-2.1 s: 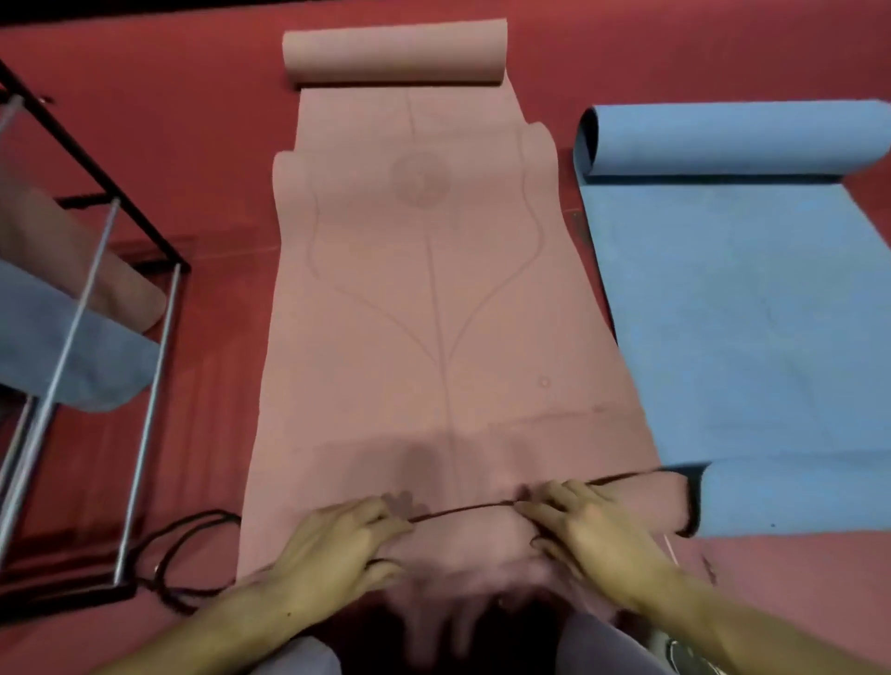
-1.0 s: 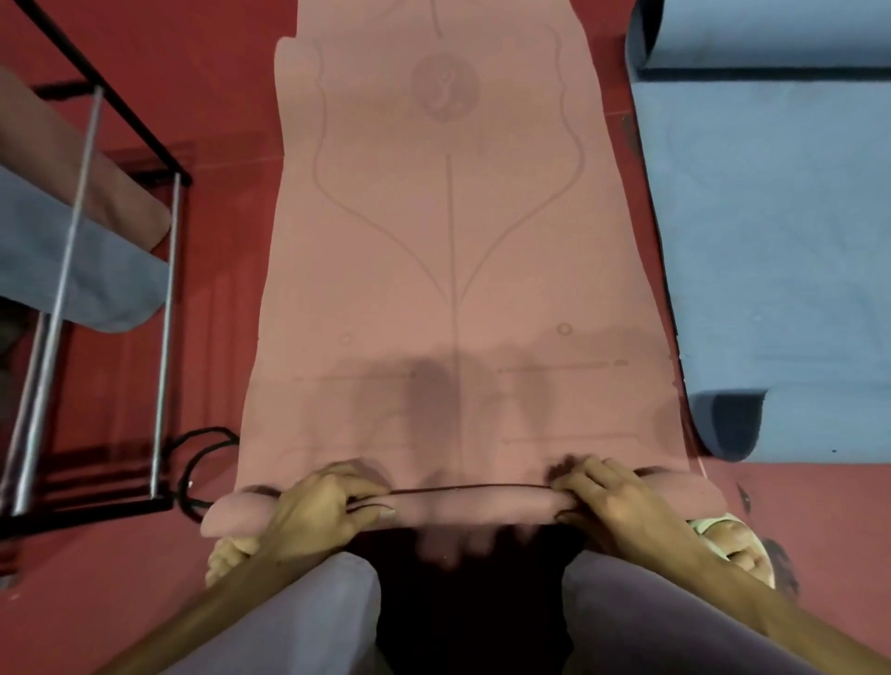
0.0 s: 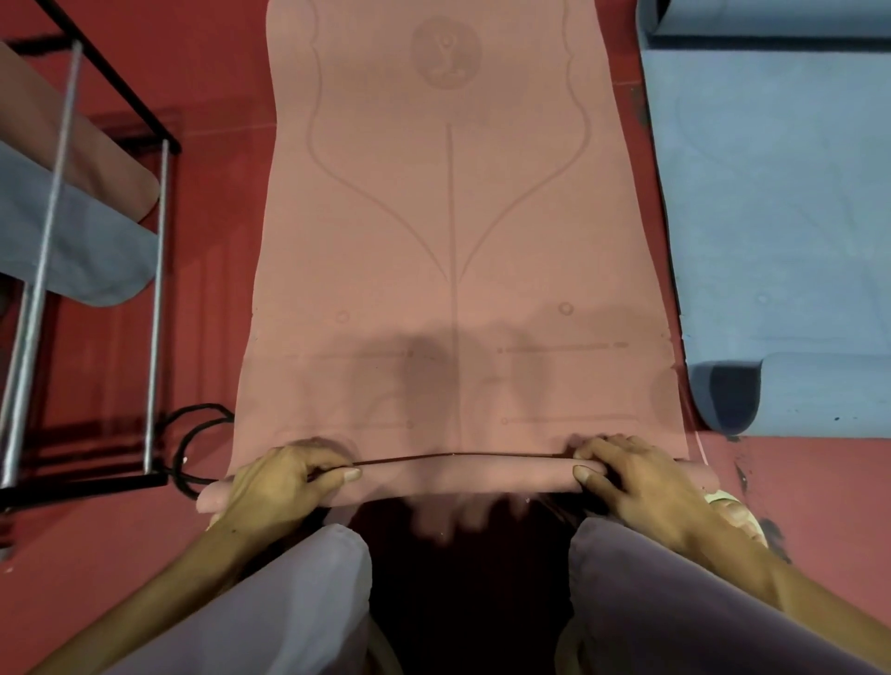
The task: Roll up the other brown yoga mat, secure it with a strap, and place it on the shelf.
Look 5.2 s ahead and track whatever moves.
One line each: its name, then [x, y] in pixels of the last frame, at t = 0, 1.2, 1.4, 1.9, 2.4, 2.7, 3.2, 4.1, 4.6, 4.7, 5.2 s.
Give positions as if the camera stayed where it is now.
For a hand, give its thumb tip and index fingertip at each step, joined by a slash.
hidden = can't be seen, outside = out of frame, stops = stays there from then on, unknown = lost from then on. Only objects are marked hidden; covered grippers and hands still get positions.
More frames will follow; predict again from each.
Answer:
pinkish-brown yoga mat: [451, 234] [452, 234] [451, 233] [450, 223] [450, 219] [450, 216] [451, 207] [452, 196] [450, 190] stops
left hand: [360, 468]/[359, 464] [356, 467]/[352, 465] [348, 506]/[343, 466] [350, 461]/[330, 437] [344, 443]/[345, 433] [352, 464]/[349, 434] [349, 423]/[354, 405] [358, 427]/[362, 391] [355, 404]/[359, 368] [357, 401]/[347, 369] [346, 384]/[333, 366]
right hand: [580, 469]/[575, 466] [576, 455]/[571, 456] [574, 493]/[574, 449] [578, 456]/[587, 438] [578, 433]/[577, 416] [580, 422]/[598, 422] [573, 415]/[585, 402] [553, 419]/[571, 381] [560, 389]/[567, 364] [559, 381]/[568, 358] [562, 379]/[575, 351]

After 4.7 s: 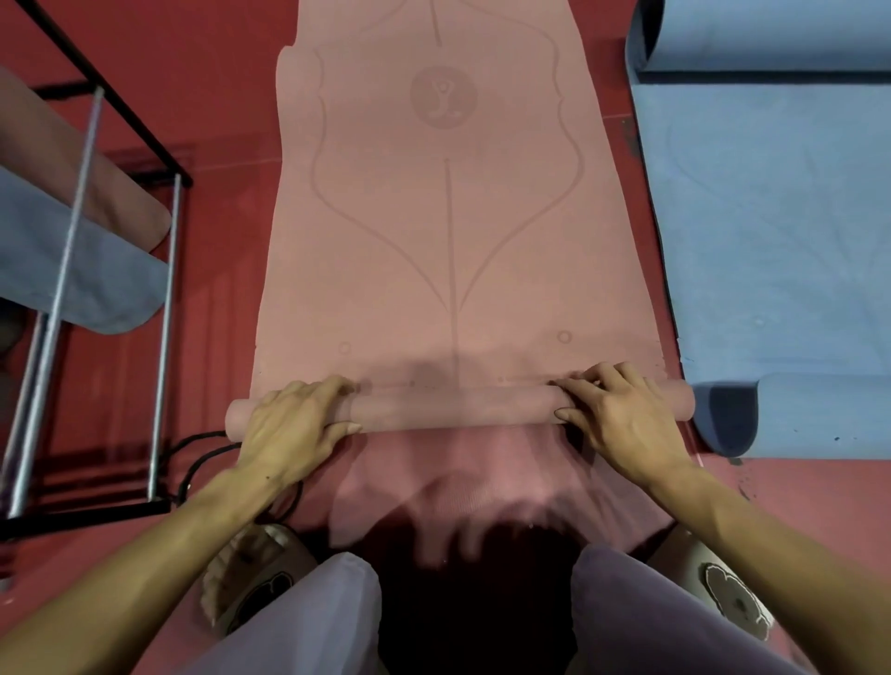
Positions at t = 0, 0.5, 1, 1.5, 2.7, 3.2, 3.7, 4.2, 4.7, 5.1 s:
pinkish-brown yoga mat: [450, 220] [449, 215] [450, 210] [448, 197] [446, 198] [445, 194] [449, 206] [447, 199] [448, 194] [445, 188]
left hand: [359, 427]/[350, 394] [349, 410]/[336, 392] [358, 422]/[343, 369] [350, 397]/[342, 363] [332, 395]/[343, 395] [346, 406]/[339, 376] [356, 405]/[363, 373] [349, 379]/[358, 373] [370, 401]/[351, 367] [359, 388]/[347, 355]
right hand: [560, 406]/[568, 383] [562, 404]/[574, 375] [550, 409]/[569, 356] [560, 380]/[564, 359] [561, 376]/[573, 374] [560, 398]/[570, 370] [567, 386]/[568, 366] [575, 368]/[562, 357] [553, 385]/[564, 351] [551, 368]/[567, 345]

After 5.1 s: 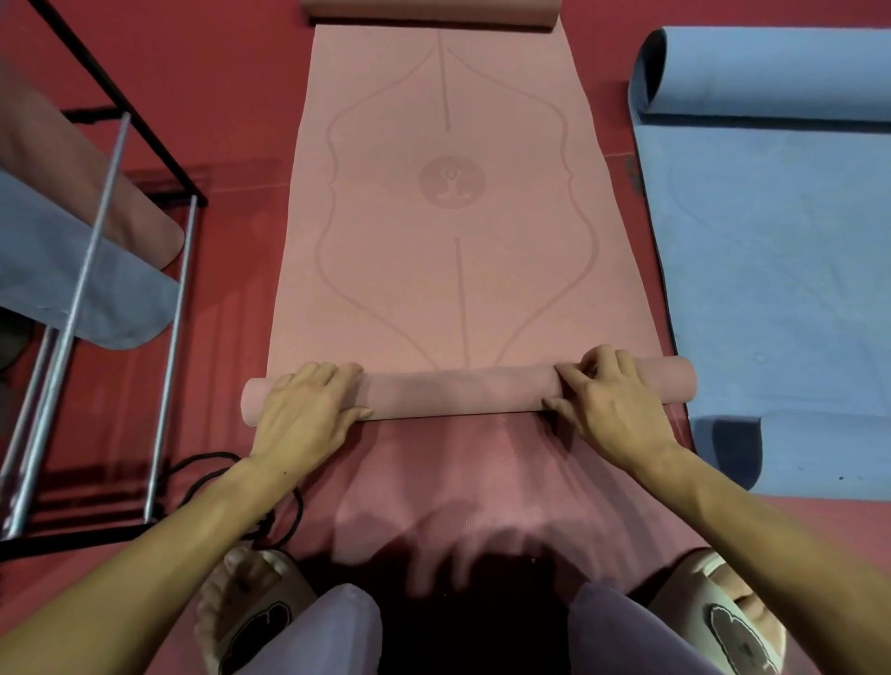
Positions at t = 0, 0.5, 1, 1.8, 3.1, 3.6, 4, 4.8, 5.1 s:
left hand: [365, 413]/[354, 379] [362, 395]/[348, 364] [385, 407]/[349, 348] [364, 432]/[361, 381] [357, 411]/[360, 387] [388, 415]/[363, 380] [386, 397]/[365, 364] [370, 394]/[357, 352] [343, 398]/[357, 332]
right hand: [556, 399]/[572, 375] [554, 396]/[568, 362] [534, 384]/[568, 340] [574, 408]/[579, 381] [542, 403]/[561, 370] [544, 380]/[557, 362] [556, 392]/[562, 372] [565, 377]/[556, 335] [577, 364]/[550, 319]

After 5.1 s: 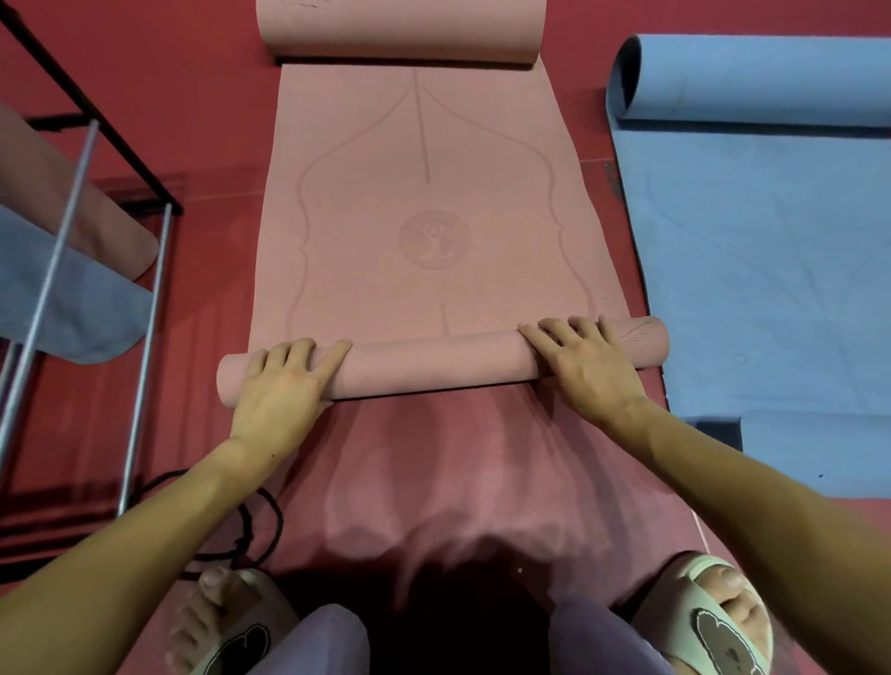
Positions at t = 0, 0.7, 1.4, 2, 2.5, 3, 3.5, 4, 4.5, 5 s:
pinkish-brown yoga mat: [434, 209] [436, 237] [438, 254] [437, 243] [436, 234] [435, 229] [437, 225] [437, 222] [438, 234] [441, 273]
left hand: [323, 409]/[337, 341] [329, 447]/[342, 378] [324, 454]/[343, 380] [296, 424]/[332, 391] [340, 416]/[338, 377] [354, 412]/[331, 367] [349, 403]/[325, 368] [334, 427]/[326, 351] [335, 434]/[329, 370] [336, 471]/[360, 403]
right hand: [559, 369]/[531, 324] [545, 416]/[521, 365] [552, 429]/[538, 377] [560, 389]/[549, 378] [520, 403]/[537, 375] [523, 419]/[535, 356] [524, 405]/[540, 359] [539, 413]/[542, 345] [551, 407]/[545, 354] [569, 447]/[547, 389]

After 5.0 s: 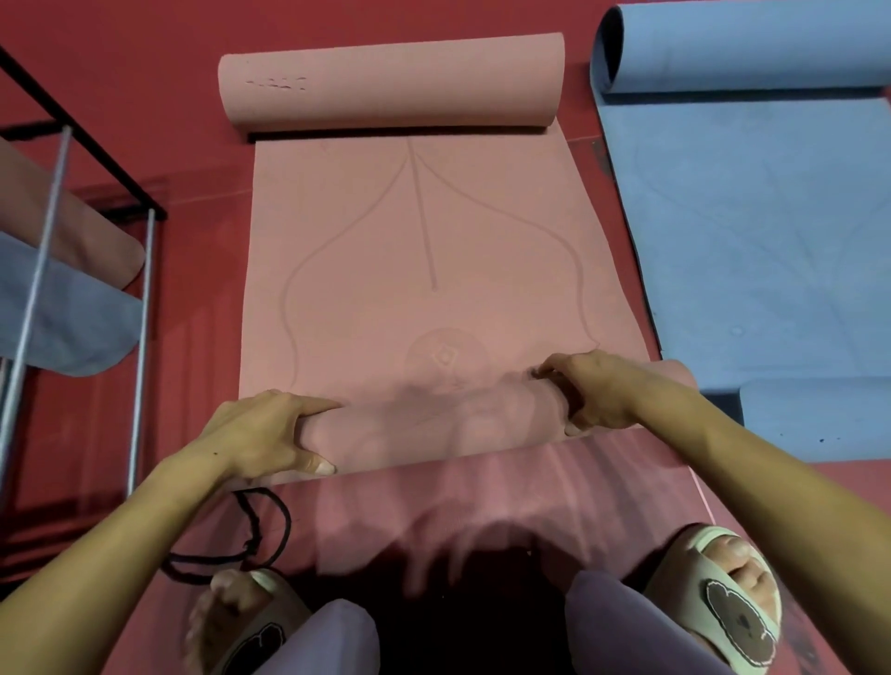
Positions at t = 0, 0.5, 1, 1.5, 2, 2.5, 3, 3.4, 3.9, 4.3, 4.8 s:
pinkish-brown yoga mat: [432, 262] [430, 249] [430, 236] [430, 231] [428, 227] [428, 222] [426, 226] [433, 273] [434, 280] [432, 266] [428, 256]
left hand: [339, 467]/[359, 398] [330, 425]/[333, 390] [315, 400]/[326, 380] [338, 413]/[323, 376] [326, 429]/[316, 363] [333, 408]/[315, 346] [338, 421]/[325, 349] [337, 475]/[347, 395] [330, 469]/[344, 389] [328, 414]/[318, 384] [341, 389]/[311, 370]
right hand: [571, 428]/[546, 372] [568, 380]/[546, 347] [586, 364]/[564, 355] [504, 383]/[549, 356] [525, 402]/[544, 339] [533, 384]/[540, 325] [526, 386]/[537, 328] [538, 435]/[542, 387] [541, 426]/[538, 352] [547, 369]/[541, 358] [504, 366]/[532, 350]

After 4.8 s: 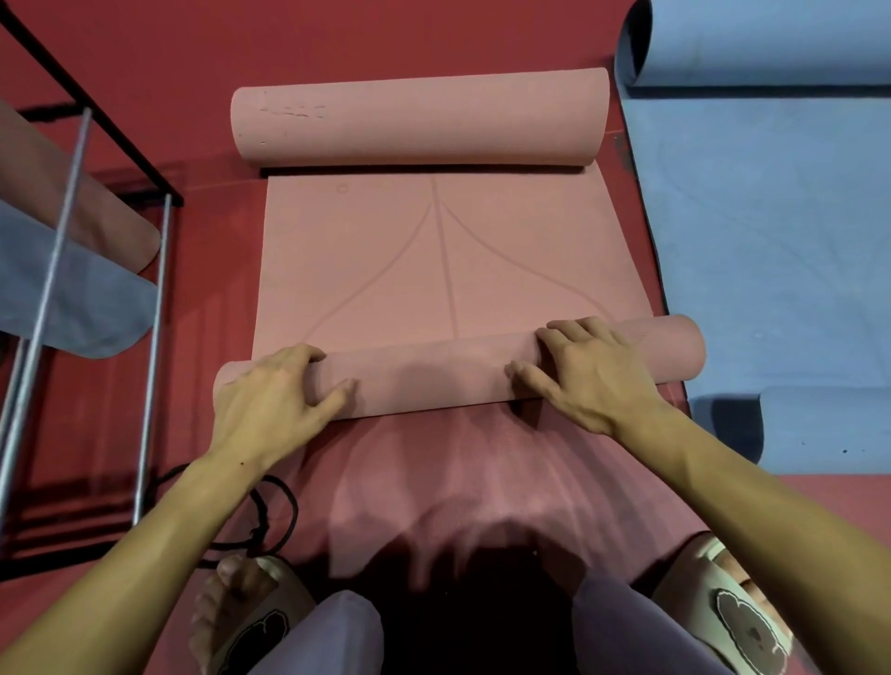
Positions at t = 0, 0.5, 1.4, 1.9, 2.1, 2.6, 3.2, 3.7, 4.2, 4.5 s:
pinkish-brown yoga mat: [444, 249] [445, 243] [448, 291] [449, 283] [450, 280] [446, 265] [443, 256] [444, 249] [443, 248] [446, 270]
left hand: [352, 381]/[323, 360] [328, 432]/[318, 350] [311, 479]/[317, 409] [333, 467]/[345, 376] [325, 435]/[328, 349] [320, 379]/[325, 347] [329, 381]/[314, 346] [330, 411]/[317, 320] [324, 395]/[319, 319] [331, 422]/[327, 342]
right hand: [518, 363]/[546, 349] [531, 391]/[556, 338] [543, 444]/[552, 375] [541, 423]/[541, 353] [539, 402]/[548, 351] [550, 345]/[538, 331] [528, 365]/[550, 321] [535, 373]/[542, 296] [553, 368]/[556, 304] [546, 384]/[549, 313]

